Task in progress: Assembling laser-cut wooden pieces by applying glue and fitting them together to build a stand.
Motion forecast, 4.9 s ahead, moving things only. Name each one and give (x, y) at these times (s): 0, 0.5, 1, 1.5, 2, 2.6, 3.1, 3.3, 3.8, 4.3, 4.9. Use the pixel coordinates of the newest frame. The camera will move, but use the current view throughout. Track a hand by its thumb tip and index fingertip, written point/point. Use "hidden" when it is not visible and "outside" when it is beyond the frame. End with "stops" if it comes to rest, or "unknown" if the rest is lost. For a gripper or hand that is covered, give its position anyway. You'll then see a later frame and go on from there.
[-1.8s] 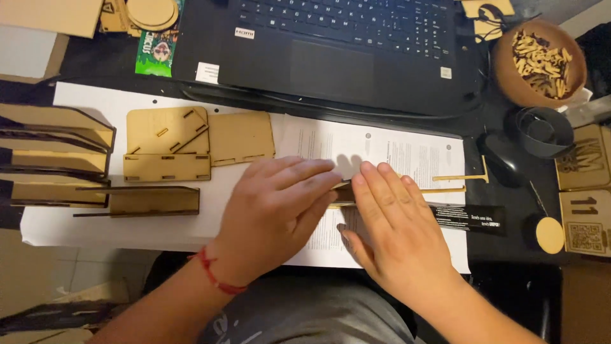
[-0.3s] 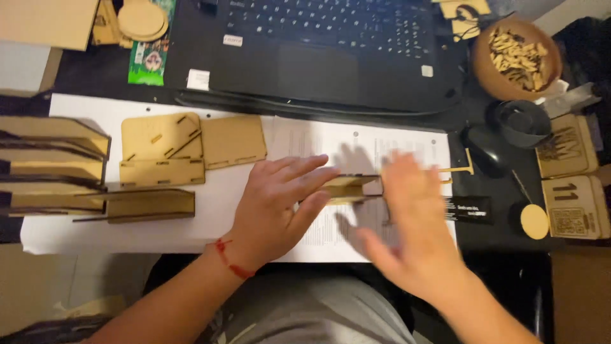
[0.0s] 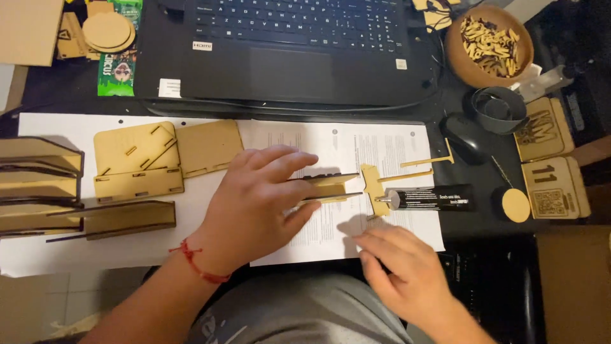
assembled wooden stand engraved with 13 and QR code: (323, 188) (315, 172) (333, 161) (337, 233) (339, 260) (332, 260) (322, 261) (295, 244) (273, 231) (282, 225) (284, 237)
thin wooden glue stick: (406, 176) (406, 176) (406, 176) (406, 176) (406, 176) (406, 176) (406, 176) (406, 176) (396, 174) (380, 176) (332, 177)
left hand: (320, 205)/(314, 198) (292, 171)/(294, 170) (322, 189)/(321, 178) (348, 305)/(325, 196) (326, 283)/(333, 208) (366, 330)/(346, 222) (350, 316)/(335, 215) (331, 299)/(298, 202) (292, 252)/(278, 179) (301, 244)/(292, 172) (304, 265)/(300, 180)
right hand: (368, 252)/(359, 239) (336, 240)/(329, 215) (340, 225)/(322, 163) (381, 255)/(331, 209) (383, 318)/(318, 231) (327, 330)/(324, 223) (323, 320)/(306, 230) (375, 269)/(374, 191) (415, 176)/(416, 178) (417, 188)/(406, 170) (368, 194)/(358, 181)

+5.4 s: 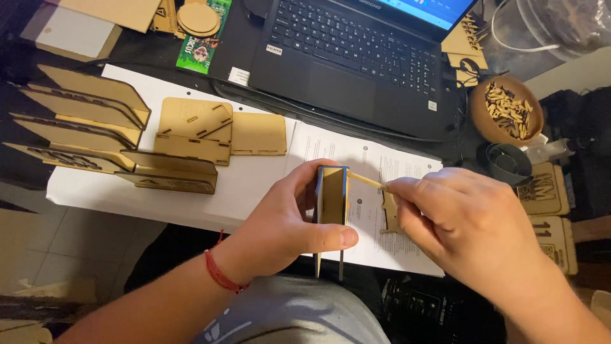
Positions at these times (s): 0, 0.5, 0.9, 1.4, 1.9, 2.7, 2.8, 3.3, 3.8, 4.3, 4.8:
assembled wooden stand engraved with 13 and QR code: (331, 212) (332, 211) (331, 209) (389, 205) (445, 255) (423, 260) (417, 257) (499, 279) outside outside (557, 182)
thin wooden glue stick: (370, 182) (368, 217) (363, 253) (488, 260) (474, 303) (455, 312) (463, 321) outside outside outside (541, 178)
black round plastic ring holder: (506, 163) (506, 163) (506, 163) (506, 163) (506, 163) (506, 163) (506, 163) (506, 163) (521, 168) (534, 144) (502, 58)
left hand: (351, 236)/(351, 177) (352, 235)/(349, 179) (352, 229)/(348, 171) (408, 259)/(396, 168) (463, 319)/(452, 207) (451, 325)/(430, 218) (430, 327)/(412, 213) (531, 306)/(482, 206) (526, 201)/(514, 185) (527, 168)/(515, 158) (491, 79)/(489, 69)
right hand: (397, 202)/(395, 190) (390, 242)/(389, 222) (384, 274)/(379, 259) (456, 275)/(462, 265) (417, 314)/(468, 200) (416, 326)/(441, 215) (431, 326)/(449, 218) (486, 316)/(491, 306) outside outside (561, 196)/(552, 205)

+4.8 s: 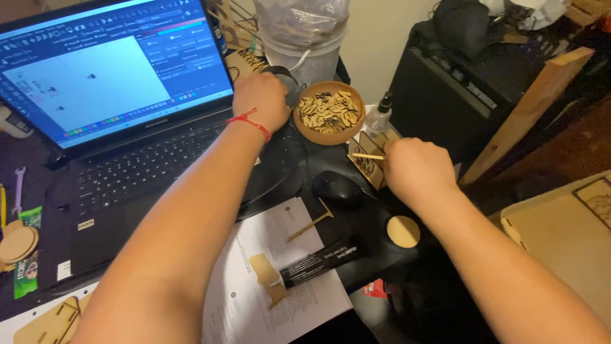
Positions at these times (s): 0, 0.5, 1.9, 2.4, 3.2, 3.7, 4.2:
assembled wooden stand engraved with 13 and QR code: (370, 159) (368, 154) hidden hidden (331, 183) stops
thin wooden glue stick: (369, 156) (387, 161) (295, 335) (293, 336) (269, 312) (264, 262) (247, 271)
black round plastic ring holder: (283, 84) (277, 75) hidden (230, 118) stops
narrow slotted wooden base plate: outside outside outside outside (46, 331) outside (179, 343)
left hand: (285, 106)/(280, 98) (272, 97)/(275, 81) outside outside (45, 342)/(40, 325) outside outside/(177, 310)
right hand: (394, 160)/(398, 169) (392, 164)/(406, 165) (300, 334)/outside (298, 342)/(286, 338) (285, 329)/(278, 310) (286, 255)/(269, 252) (230, 321)/(224, 290)

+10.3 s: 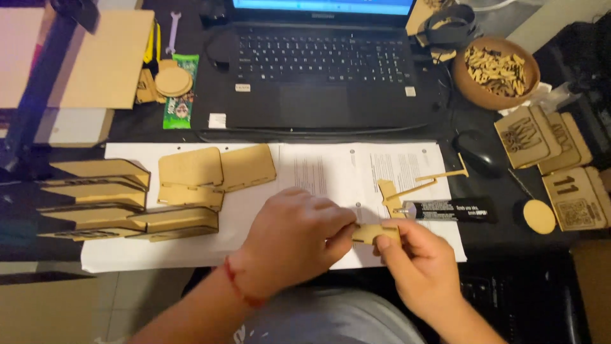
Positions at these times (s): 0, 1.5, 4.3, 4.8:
narrow slotted wooden base plate: (370, 233) (398, 229) (510, 164) (499, 184)
left hand: (346, 228)/(337, 236) (343, 211)/(348, 211) unknown
right hand: (381, 239)/(374, 235) (403, 210)/(392, 211) (493, 170)/(490, 164) outside

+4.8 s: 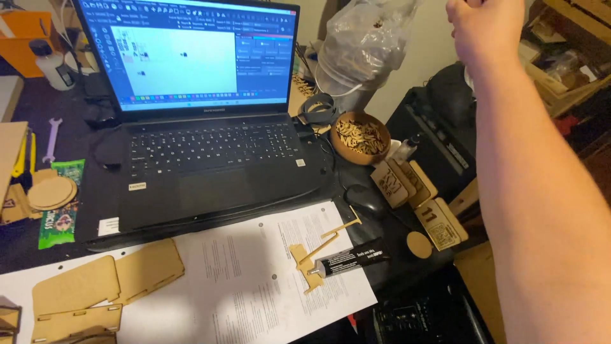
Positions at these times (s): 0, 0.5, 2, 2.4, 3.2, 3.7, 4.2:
narrow slotted wooden base plate: (386, 227) (385, 242) (265, 311) (269, 315) (272, 305) (242, 307) (252, 307)
right hand: (454, 4)/(468, 12) (395, 211)/(398, 222) (305, 313)/(310, 307) (318, 309)/(325, 304) (317, 291)/(321, 283) (310, 287)/(314, 254) (269, 319)/(258, 290)

